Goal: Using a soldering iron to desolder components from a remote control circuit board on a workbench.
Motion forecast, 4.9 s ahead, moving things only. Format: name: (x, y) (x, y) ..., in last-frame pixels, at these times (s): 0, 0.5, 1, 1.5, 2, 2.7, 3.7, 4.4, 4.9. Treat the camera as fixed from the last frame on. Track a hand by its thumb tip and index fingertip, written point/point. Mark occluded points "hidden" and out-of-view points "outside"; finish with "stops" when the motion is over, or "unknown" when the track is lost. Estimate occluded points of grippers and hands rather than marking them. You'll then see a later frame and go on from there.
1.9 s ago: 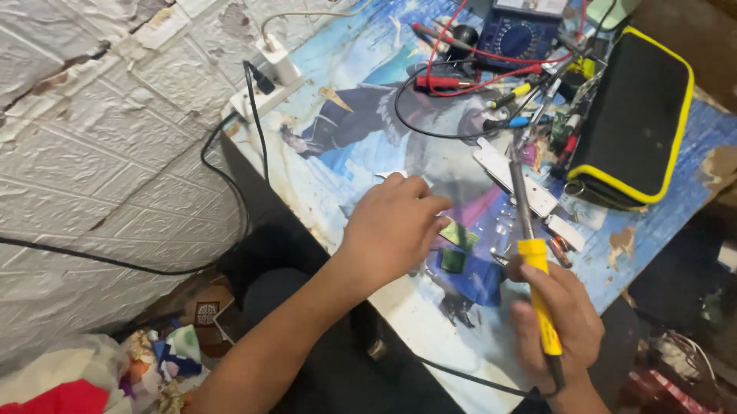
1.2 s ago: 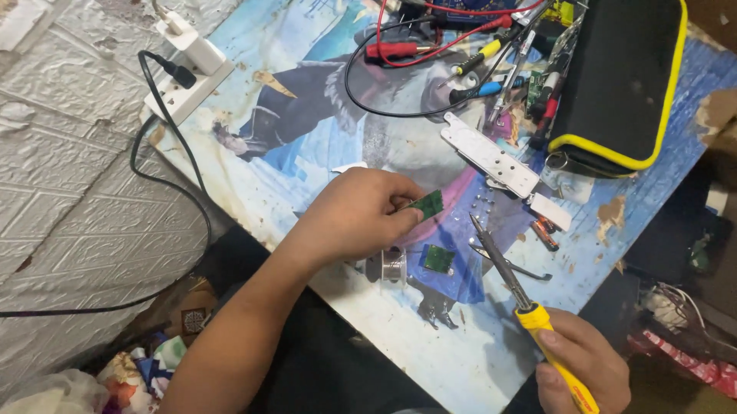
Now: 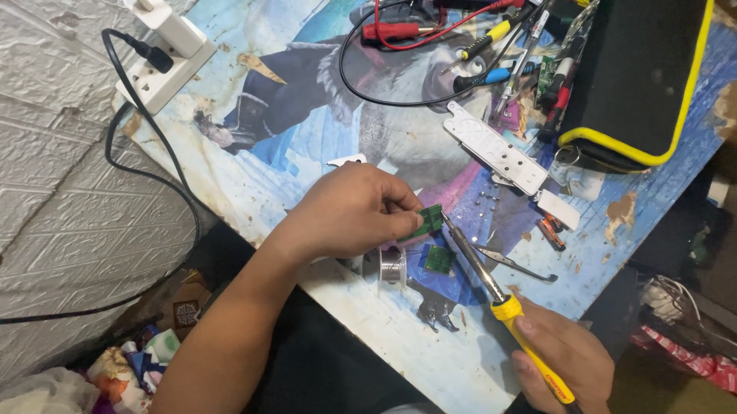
yellow soldering iron: (507, 309) (511, 308) (504, 308) (502, 306) (503, 307) (503, 307) (544, 318) (515, 309) (523, 309)
right hand: (522, 352)/(519, 313) (524, 352)/(523, 314) (516, 350)/(516, 314) (517, 349)/(514, 316) (519, 349)/(517, 315) (517, 350)/(516, 316) (558, 332)/(519, 322) (522, 346)/(536, 316) (531, 342)/(540, 312)

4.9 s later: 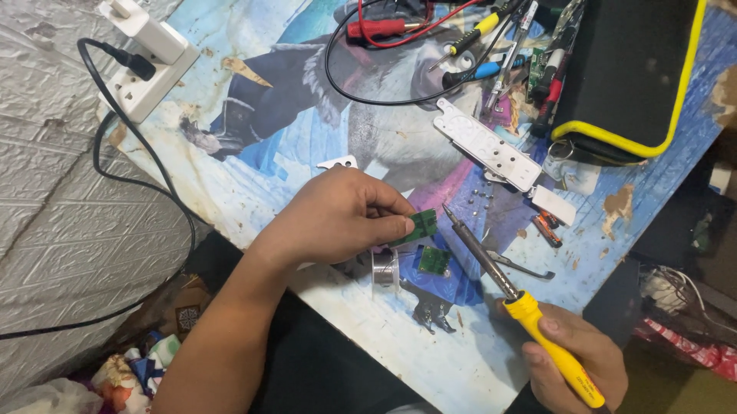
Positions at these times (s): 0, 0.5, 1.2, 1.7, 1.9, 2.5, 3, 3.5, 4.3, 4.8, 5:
right hand: (530, 341)/(539, 310) (523, 346)/(536, 316) (525, 350)/(538, 320) (534, 350)/(551, 324) (531, 357)/(547, 331) (528, 351)/(543, 323) (521, 352)/(536, 325) (531, 349)/(549, 326) (528, 354)/(543, 331) (529, 356)/(541, 332) (526, 356)/(536, 330)

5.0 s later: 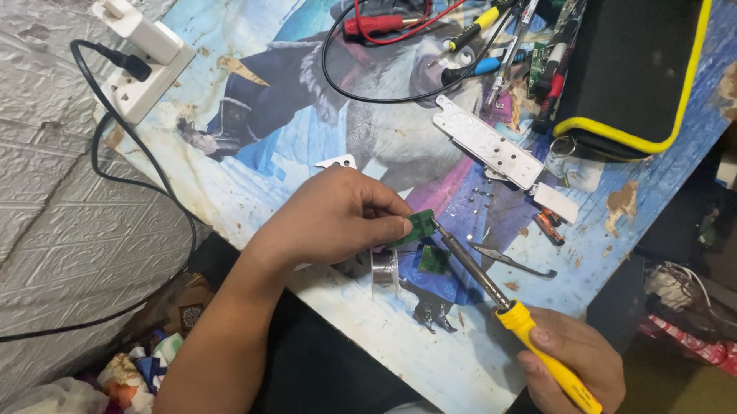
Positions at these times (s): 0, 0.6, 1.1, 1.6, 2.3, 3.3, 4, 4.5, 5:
yellow soldering iron: (514, 316) (519, 315) (518, 317) (521, 317) (525, 314) (519, 315) (525, 301) (456, 274) (274, 213)
long green circuit board: (417, 227) (417, 227) (418, 225) (418, 228) (418, 227) (417, 226) (413, 223) (312, 159) (174, 284)
left hand: (406, 228)/(415, 231) (407, 228)/(413, 231) (408, 228)/(415, 231) (408, 229)/(416, 230) (409, 229)/(417, 230) (408, 229)/(415, 232) (404, 223)/(404, 233) (298, 170)/(307, 162) (163, 286)/(182, 273)
right hand: (525, 353)/(536, 327) (526, 352)/(540, 326) (527, 354)/(541, 327) (530, 350)/(544, 322) (534, 349)/(548, 321) (530, 352)/(543, 324) (515, 342)/(521, 323) (452, 320)/(453, 304) (281, 276)/(282, 248)

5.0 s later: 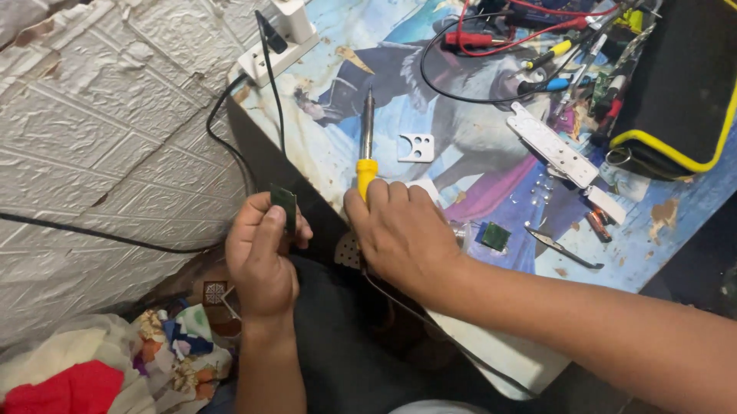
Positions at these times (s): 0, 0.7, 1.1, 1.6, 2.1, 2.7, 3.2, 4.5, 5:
yellow soldering iron: (366, 171) (365, 161) (360, 156) (360, 156) (357, 157) (355, 143) (356, 144) (373, 138) (373, 138)
long green circuit board: (283, 209) (315, 203) (314, 193) (331, 195) (351, 175) (348, 159) (347, 161) (513, 231) (511, 230)
solder wire spool: (463, 236) (463, 236) (508, 240) stops
black metal tweezers: (562, 248) (562, 248) (551, 246) (539, 244) (577, 233) (570, 219) (563, 204) hidden hidden
small white plate with holes: (417, 147) (417, 147) (417, 147) (417, 147) (417, 147) (435, 152) (458, 162) stops
left hand: (277, 208)/(289, 203) (308, 205)/(320, 202) (303, 194)/(310, 189) (318, 198)/(325, 190) (339, 179)/(341, 172) (343, 163)/(339, 160) (343, 168)/(342, 166) (500, 245)/(510, 230) (501, 243)/(509, 233)
right hand: (362, 226)/(368, 202) (365, 267)/(352, 188) (525, 232)/(517, 220) (546, 261)/(552, 233) (578, 252)/(576, 216) (444, 194)/(432, 166) (539, 200)/(534, 185) (520, 249)/(517, 235) (513, 250)/(515, 238)

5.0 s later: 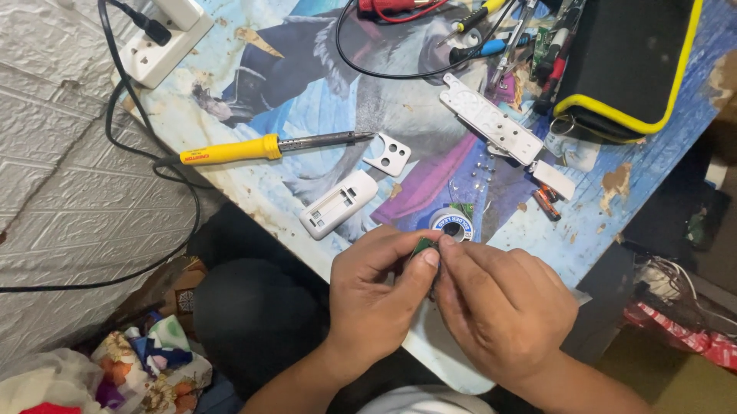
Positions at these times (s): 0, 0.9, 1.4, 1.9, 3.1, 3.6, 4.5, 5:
yellow soldering iron: (268, 147) (268, 147) (268, 147) (268, 147) (268, 147) (268, 147) (276, 136) (386, 267)
long green circuit board: (425, 251) (424, 253) (424, 255) (425, 255) (394, 277) stops
left hand: (432, 253)/(441, 240) (429, 256)/(437, 239) (429, 258)/(437, 239) (431, 257)/(436, 237) (547, 298)/(527, 213) (252, 264)/(266, 238) (234, 158)/(227, 121) (363, 342)/(343, 299)
right hand: (443, 261)/(445, 247) (439, 265)/(445, 250) (440, 264)/(444, 252) (450, 265)/(446, 248) (684, 211)/(656, 201) (539, 200)/(533, 192) (480, 184)/(486, 173) (384, 318)/(363, 294)

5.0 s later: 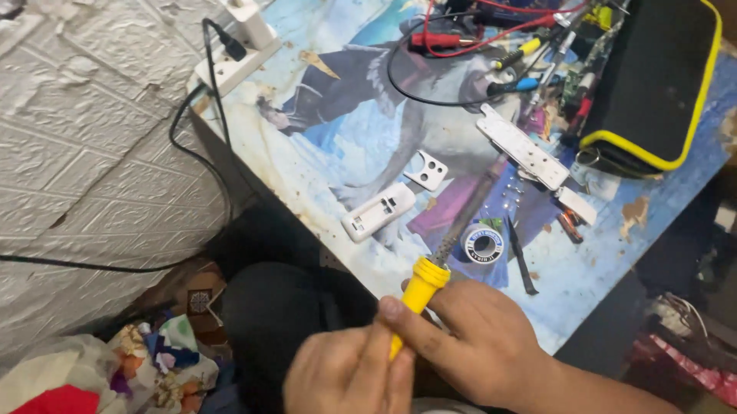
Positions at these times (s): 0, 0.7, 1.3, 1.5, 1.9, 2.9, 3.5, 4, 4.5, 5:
yellow soldering iron: (428, 276) (593, 265) (547, 296) (533, 297) (550, 310) (533, 342) stops
long green circuit board: (434, 286) (434, 286) (434, 286) (434, 286) (434, 286) (440, 271) stops
left hand: (402, 344)/(384, 303) (488, 245)/(482, 217) (463, 353)/(478, 358) (472, 349)/(465, 341) (430, 319)/(429, 319) (423, 285)/(422, 296) stops
right hand: (414, 327)/(400, 301) (547, 312)/(558, 301) (489, 352)/(525, 347) (478, 350)/(508, 353) (535, 380)/(537, 352) (573, 378)/(543, 355) (573, 375)/(541, 353) (572, 374)/(537, 352) (569, 373)/(537, 352) (563, 372)/(531, 354)

